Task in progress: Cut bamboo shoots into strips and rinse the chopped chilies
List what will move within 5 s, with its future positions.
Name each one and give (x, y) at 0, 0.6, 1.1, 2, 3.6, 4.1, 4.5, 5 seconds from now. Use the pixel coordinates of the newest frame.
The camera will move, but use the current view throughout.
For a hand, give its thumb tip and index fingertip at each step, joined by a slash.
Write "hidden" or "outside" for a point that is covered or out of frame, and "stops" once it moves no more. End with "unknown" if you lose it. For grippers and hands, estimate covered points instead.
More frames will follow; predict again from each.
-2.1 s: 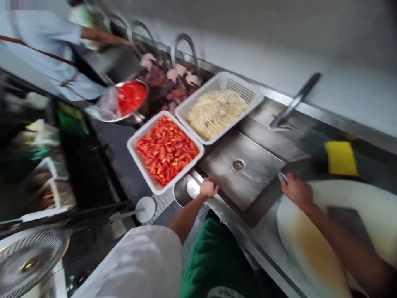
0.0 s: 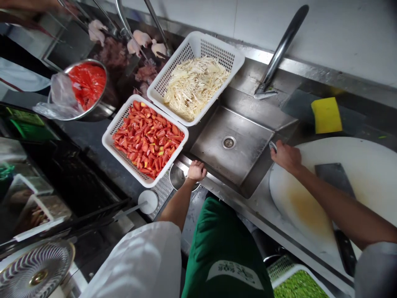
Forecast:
round metal sink strainer: (273, 147) (272, 148) (241, 151) (228, 167) (223, 167) (224, 141) (224, 137) (225, 141)
right hand: (272, 149)/(277, 148) (271, 149)/(277, 149) (245, 157)/(245, 157) (264, 98)/(266, 95) (226, 173)/(226, 164) (226, 146)/(229, 136) (222, 135)/(228, 133) (210, 100)/(216, 89)

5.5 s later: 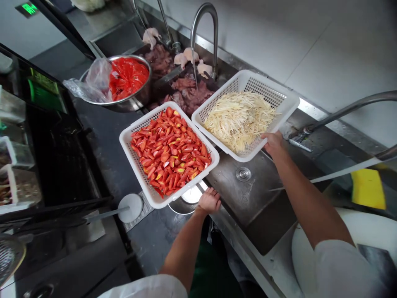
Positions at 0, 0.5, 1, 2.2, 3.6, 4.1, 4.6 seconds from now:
white basket of bamboo shoot strips: (244, 115) (268, 145) (264, 181) (252, 176) stops
white basket of chopped red chilies: (169, 153) (169, 153) (169, 153) (168, 147) (168, 144) (169, 143) (174, 141)
bunch of pale bamboo shoot strips: (239, 120) (258, 146) (255, 179) (244, 174) (248, 176) stops
left hand: (219, 200)/(218, 199) (219, 197)/(220, 197) (137, 179)/(126, 174) (150, 178)/(141, 173) (143, 182)/(135, 171) (146, 173)/(138, 164) (148, 167)/(143, 157)
right hand: (261, 135)/(266, 125) (296, 161)/(300, 153) (298, 192)/(297, 180) (222, 190)/(219, 182) unknown

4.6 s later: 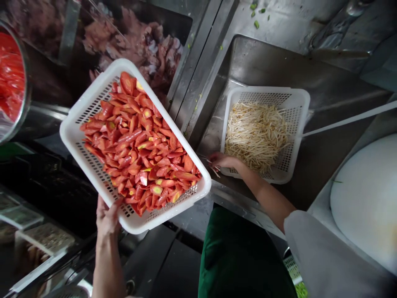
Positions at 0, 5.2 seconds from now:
white basket of chopped red chilies: (136, 146) (196, 93)
left hand: (124, 195)/(113, 185) (246, 127)/(249, 129)

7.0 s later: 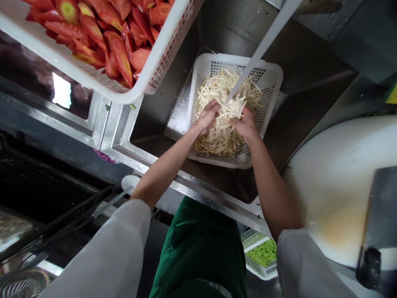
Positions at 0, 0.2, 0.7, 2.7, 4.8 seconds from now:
left hand: (225, 104)/(224, 101) (225, 100)/(222, 99) (222, 122)/(222, 117) (219, 123)/(217, 125) (223, 103)/(220, 85)
right hand: (223, 115)/(226, 107) (221, 121)/(222, 114) (225, 129)/(228, 134) unknown

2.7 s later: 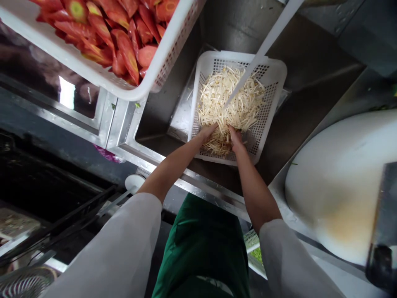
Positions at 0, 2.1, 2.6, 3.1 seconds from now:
left hand: (222, 122)/(220, 123) (226, 102)/(222, 84) (219, 145)/(222, 147) (237, 111)/(234, 113)

